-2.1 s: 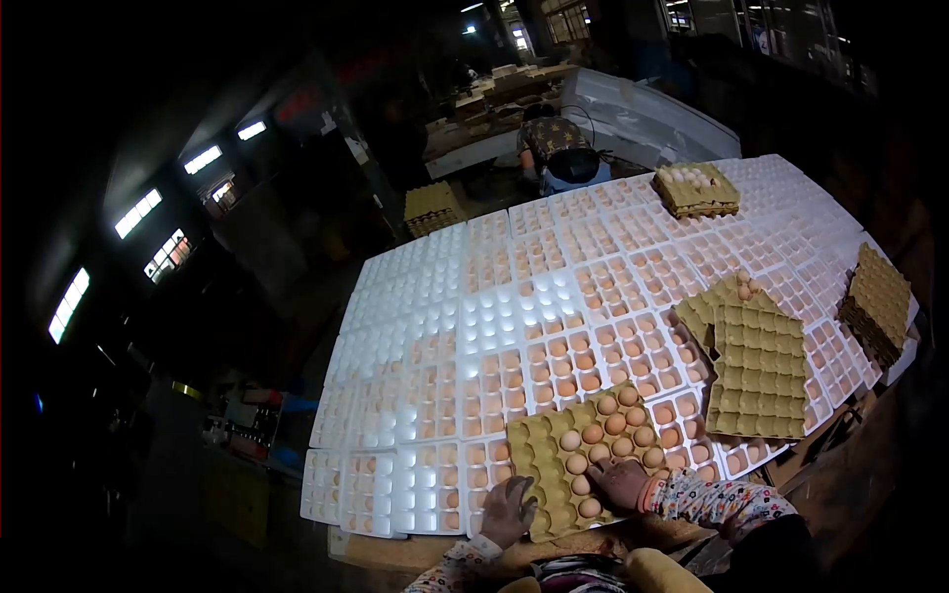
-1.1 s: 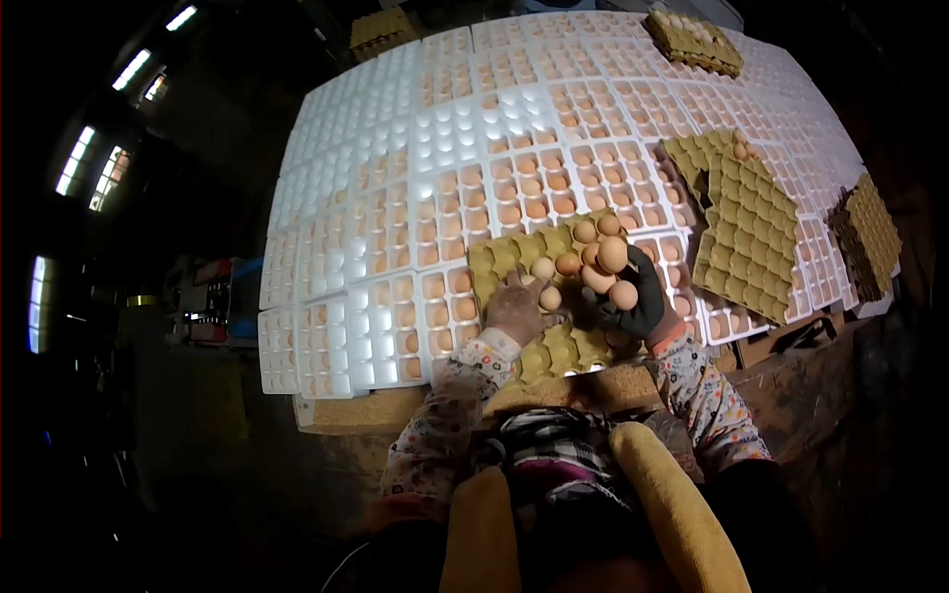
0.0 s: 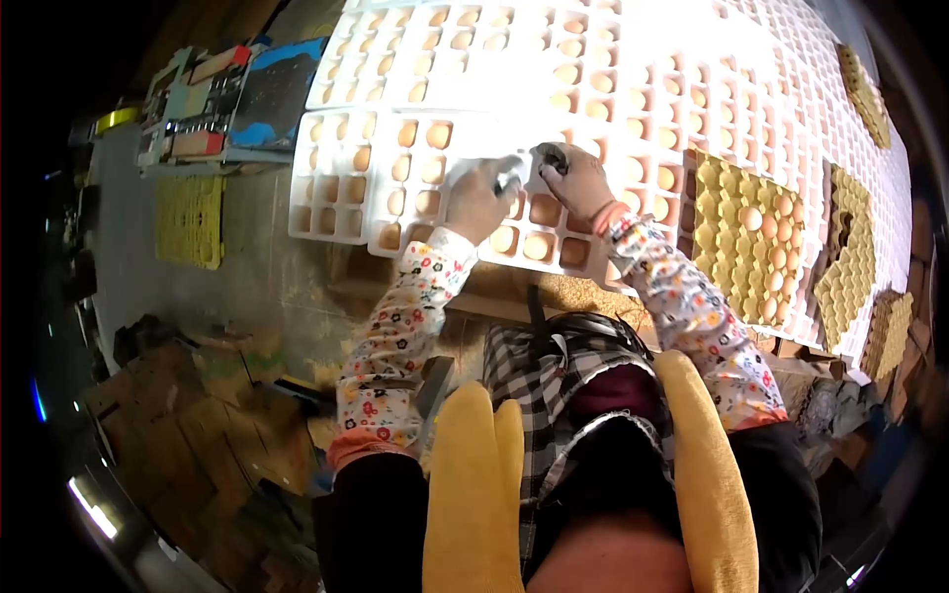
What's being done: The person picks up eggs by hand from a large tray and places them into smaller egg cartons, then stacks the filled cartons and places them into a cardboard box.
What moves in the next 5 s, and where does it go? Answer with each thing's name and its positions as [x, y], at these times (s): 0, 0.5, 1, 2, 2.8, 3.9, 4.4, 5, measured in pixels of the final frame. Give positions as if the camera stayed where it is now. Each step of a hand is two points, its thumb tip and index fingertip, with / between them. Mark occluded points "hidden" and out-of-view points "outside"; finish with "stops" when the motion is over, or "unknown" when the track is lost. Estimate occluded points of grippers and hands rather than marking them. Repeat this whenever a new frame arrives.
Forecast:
handful of brown eggs: [783, 218] [783, 218] [797, 218] [803, 231] [487, 168] hidden hidden hidden
handful of pale and brown eggs: [761, 222] [761, 222] [761, 222] [754, 227] [433, 199] hidden hidden hidden
left hand: [523, 187]/[515, 161] [758, 240]/[752, 194] [786, 202]/[774, 184] [785, 212]/[795, 224] [452, 202]/[461, 185] [757, 252]/[768, 222] [797, 269]/[789, 259] [750, 290]/[756, 278]
right hand: [545, 167]/[543, 152] [801, 278]/[799, 266] [843, 221]/[831, 214] [842, 246]/[822, 229] [481, 172]/[471, 139] [779, 328]/[792, 303] [800, 302]/[802, 283] [795, 275]/[800, 249]

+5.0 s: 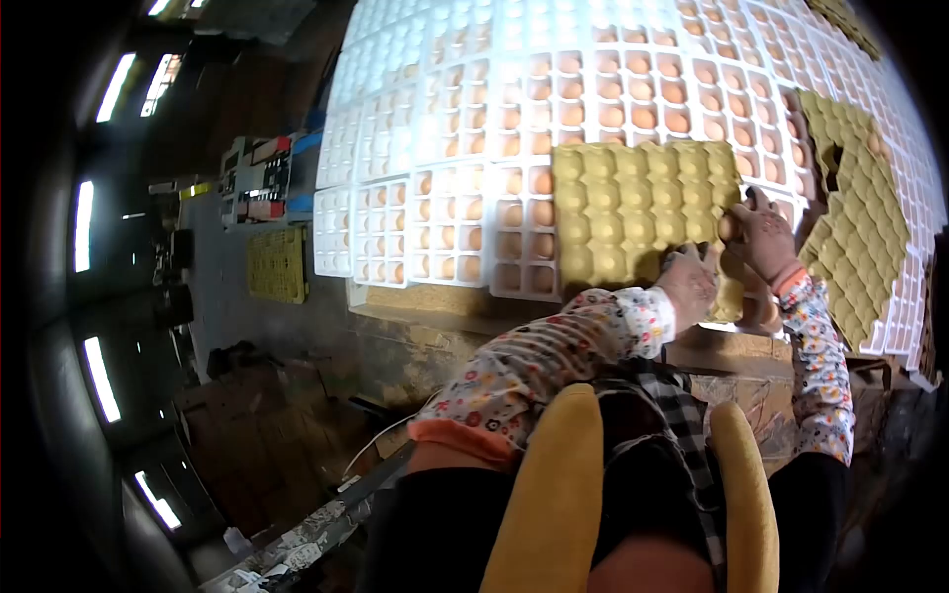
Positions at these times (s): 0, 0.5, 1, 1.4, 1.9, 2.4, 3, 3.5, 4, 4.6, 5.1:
yellow-green pulp egg tray: [647, 225] [647, 225] [647, 225] [647, 225] [650, 226] [685, 244] [694, 243] [807, 322] [922, 322] hidden hidden
empty pulp egg tray: [857, 245] [857, 245] [857, 245] [857, 245] [857, 245] [895, 253] [700, 227] [813, 307] [936, 323] hidden hidden
handful of pale and brown eggs: [694, 264] [396, 185] [380, 118] hidden hidden hidden hidden hidden hidden hidden hidden
pair of brown eggs: [733, 227] [506, 221] [441, 84] hidden hidden hidden hidden hidden hidden hidden hidden
left hand: [672, 276]/[681, 260] [403, 191]/[395, 174] [395, 121]/[397, 104] [525, 37]/[524, 21] [556, 280]/[558, 239] [594, 250]/[591, 234] [584, 229]/[607, 226] [708, 337]/[676, 306] [889, 330]/[896, 320] unknown
right hand: [735, 244]/[736, 208] [501, 206]/[505, 201] [440, 91]/[440, 77] [546, 111]/[552, 80] [796, 227]/[849, 228] [846, 310]/[879, 286] [725, 329]/[723, 304] [846, 339]/[853, 293] unknown

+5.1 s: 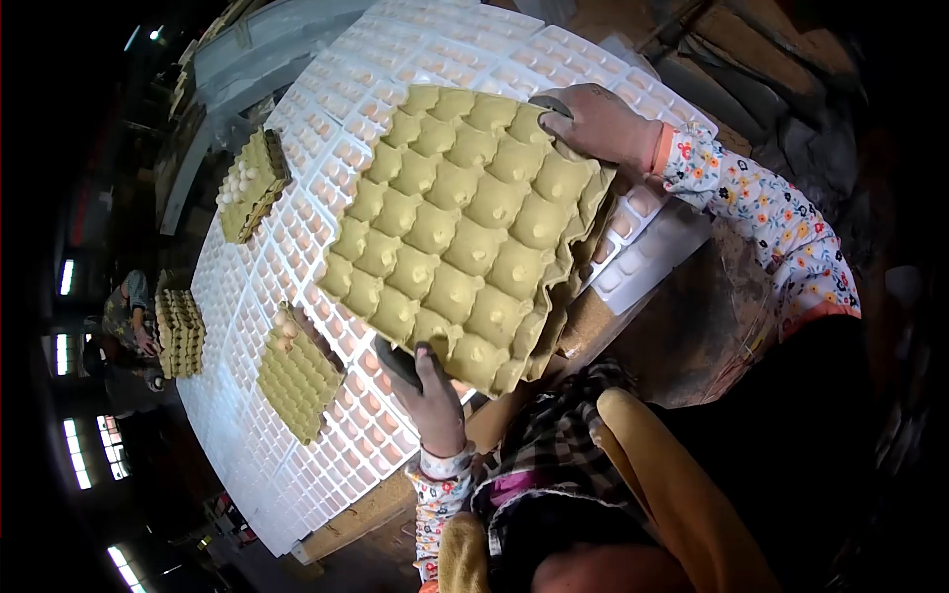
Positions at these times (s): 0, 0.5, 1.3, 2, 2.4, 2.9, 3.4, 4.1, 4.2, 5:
empty pulp egg tray: [457, 230] [498, 239] outside outside outside outside outside stops
stack of empty pulp trays: [482, 252] [514, 238] outside outside outside outside outside stops
left hand: [426, 350]/[397, 330] [504, 328]/[487, 319] outside outside outside/[644, 588] [660, 563]/[654, 558] outside outside outside outside
right hand: [548, 128]/[543, 120] [562, 169]/[547, 174] outside/[463, 592] outside outside outside outside outside/[478, 590] [464, 585]/[469, 579] [469, 568]/[474, 563]

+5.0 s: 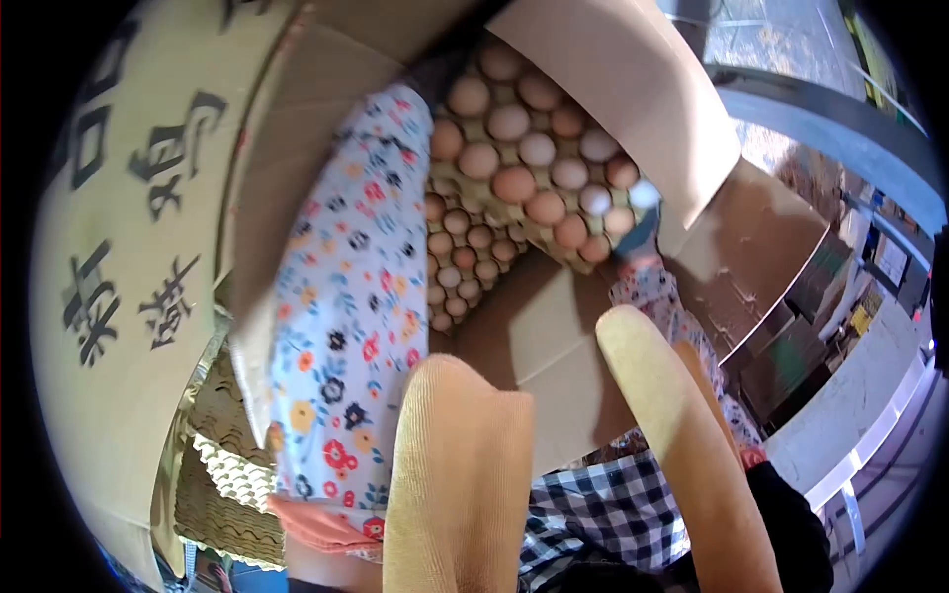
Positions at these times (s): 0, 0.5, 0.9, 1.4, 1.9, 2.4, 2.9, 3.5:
full pulp tray of eggs: [534, 156] [503, 413] hidden outside [787, 581] [789, 544] [804, 560] [781, 545]
white egg: [569, 173] [547, 439] outside outside [779, 575] [774, 549] [782, 563] [662, 578]
left hand: [438, 54]/[419, 43] [271, 412]/[295, 355] unknown
right hand: [567, 186]/[550, 182] [584, 285]/[550, 270] outside outside [743, 583]/[748, 570] [756, 575]/[750, 575] [779, 568]/[778, 566] [665, 579]/[657, 576]

